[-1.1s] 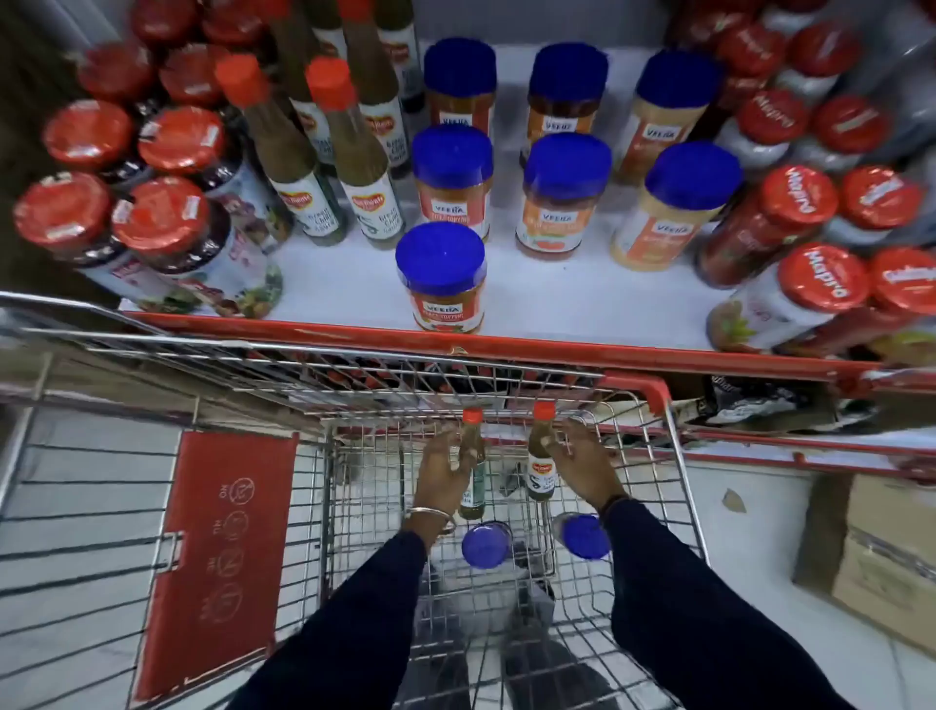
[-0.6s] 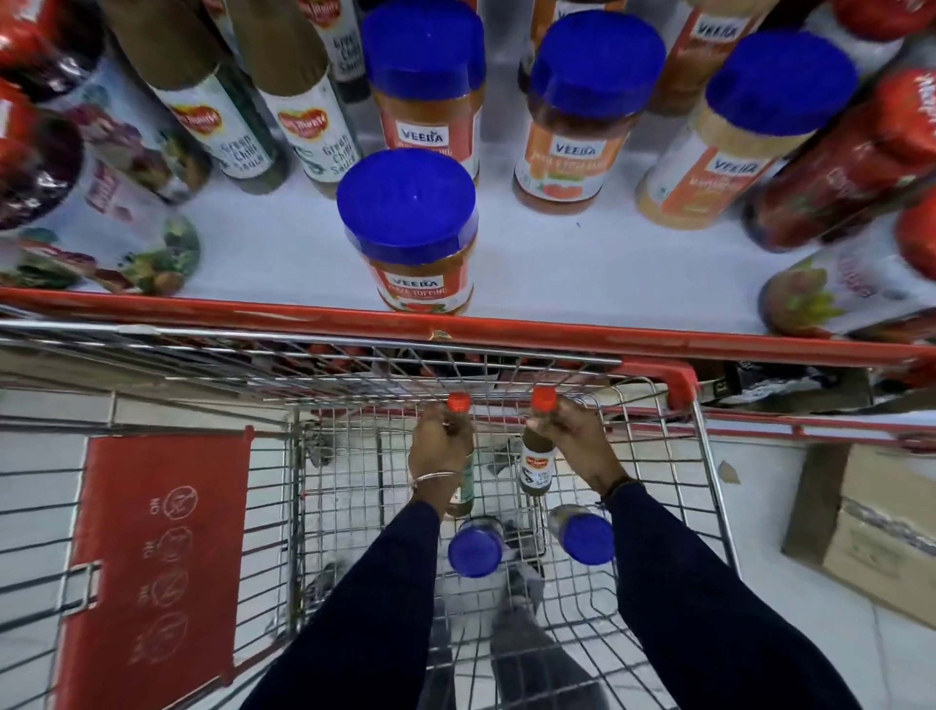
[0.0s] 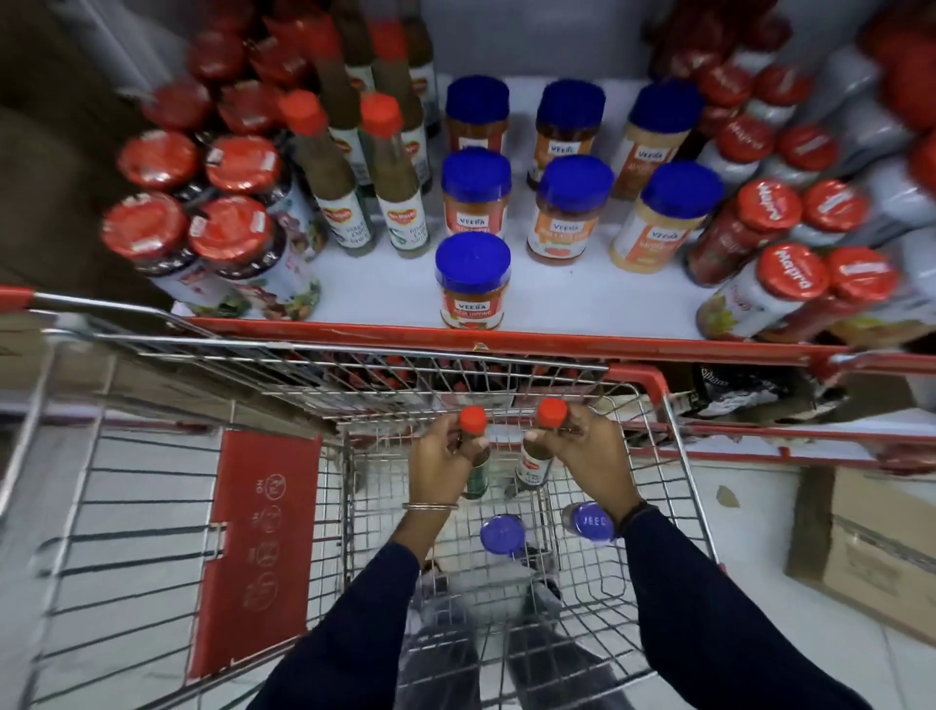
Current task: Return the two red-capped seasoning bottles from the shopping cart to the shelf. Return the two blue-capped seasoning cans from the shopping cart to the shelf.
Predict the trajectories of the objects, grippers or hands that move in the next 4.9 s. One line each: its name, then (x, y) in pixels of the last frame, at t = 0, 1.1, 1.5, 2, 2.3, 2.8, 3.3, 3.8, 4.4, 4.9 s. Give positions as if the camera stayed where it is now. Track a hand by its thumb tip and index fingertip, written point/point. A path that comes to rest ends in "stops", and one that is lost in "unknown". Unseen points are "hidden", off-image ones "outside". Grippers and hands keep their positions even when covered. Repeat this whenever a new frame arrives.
red-capped green sauce bottle: (472, 451) (317, 258) stops
red-capped green sauce bottle: (538, 445) (395, 261) stops
blue-capped jar with green label: (503, 534) (503, 534) (503, 534) (503, 534) (503, 534) (515, 531) (529, 480) (597, 297) (591, 287) (578, 287)
blue-capped jar with orange label: (589, 521) (589, 521) (589, 521) (589, 521) (589, 521) (578, 521) (609, 467) (710, 287) (654, 290) (657, 287)
left hand: (487, 441)/(476, 422) (320, 239)/(293, 209) (322, 239)/(296, 204) (432, 426)/(424, 386) (506, 503)/(497, 471) (506, 552)/(503, 510) (528, 503)/(527, 447) (599, 327)/(605, 236) (583, 302)/(606, 227) (580, 292)/(583, 238)
right hand: (529, 436)/(537, 420) (355, 239)/(398, 216) (351, 246)/(396, 218) (462, 393)/(479, 347) (567, 482)/(575, 462) (597, 544)/(585, 502) (611, 497)/(612, 441) (714, 318)/(737, 230) (670, 303)/(664, 260) (652, 297)/(669, 219)

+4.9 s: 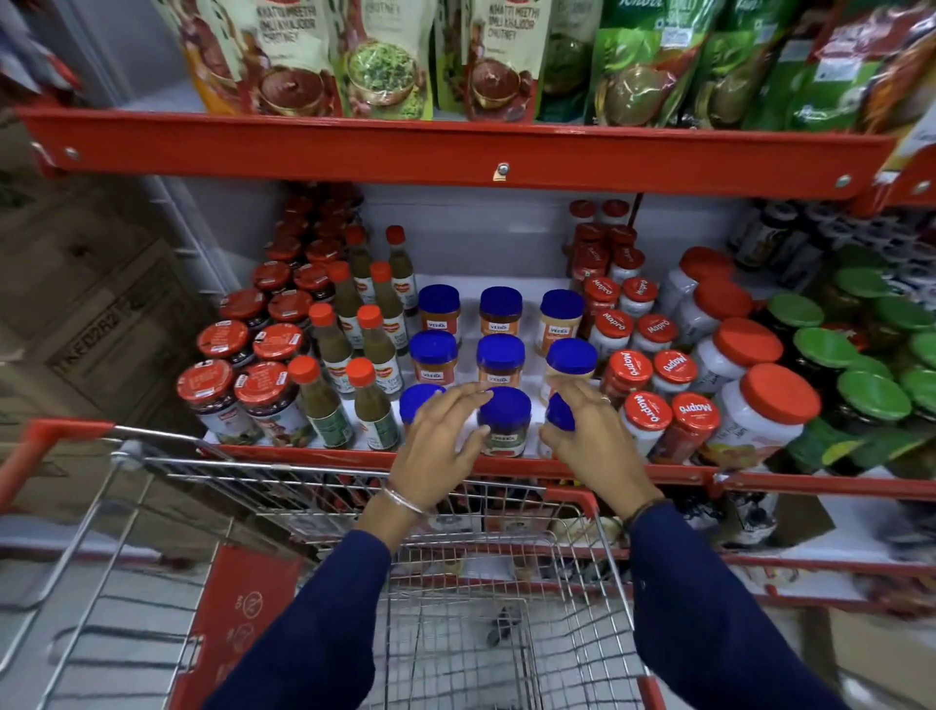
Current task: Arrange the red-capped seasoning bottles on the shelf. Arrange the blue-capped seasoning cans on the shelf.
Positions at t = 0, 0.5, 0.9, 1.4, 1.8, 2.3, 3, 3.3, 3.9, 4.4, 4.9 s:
left hand: (487, 423)/(489, 389) (323, 387)/(285, 339) (324, 396)/(317, 353) (333, 392)/(315, 372) (328, 390)/(309, 376) (330, 390)/(313, 380) (316, 408)/(299, 385) (408, 481)/(402, 444) (489, 479)/(478, 427) (550, 468)/(544, 437) (561, 426)/(573, 408)
right hand: (541, 427)/(548, 376) (343, 401)/(378, 363) (349, 392)/(376, 375) (346, 397)/(361, 381) (347, 393)/(363, 389) (348, 393)/(365, 390) (345, 389)/(374, 370) (483, 451)/(505, 430) (519, 438)/(515, 419) (607, 462)/(608, 435) (618, 433)/(593, 410)

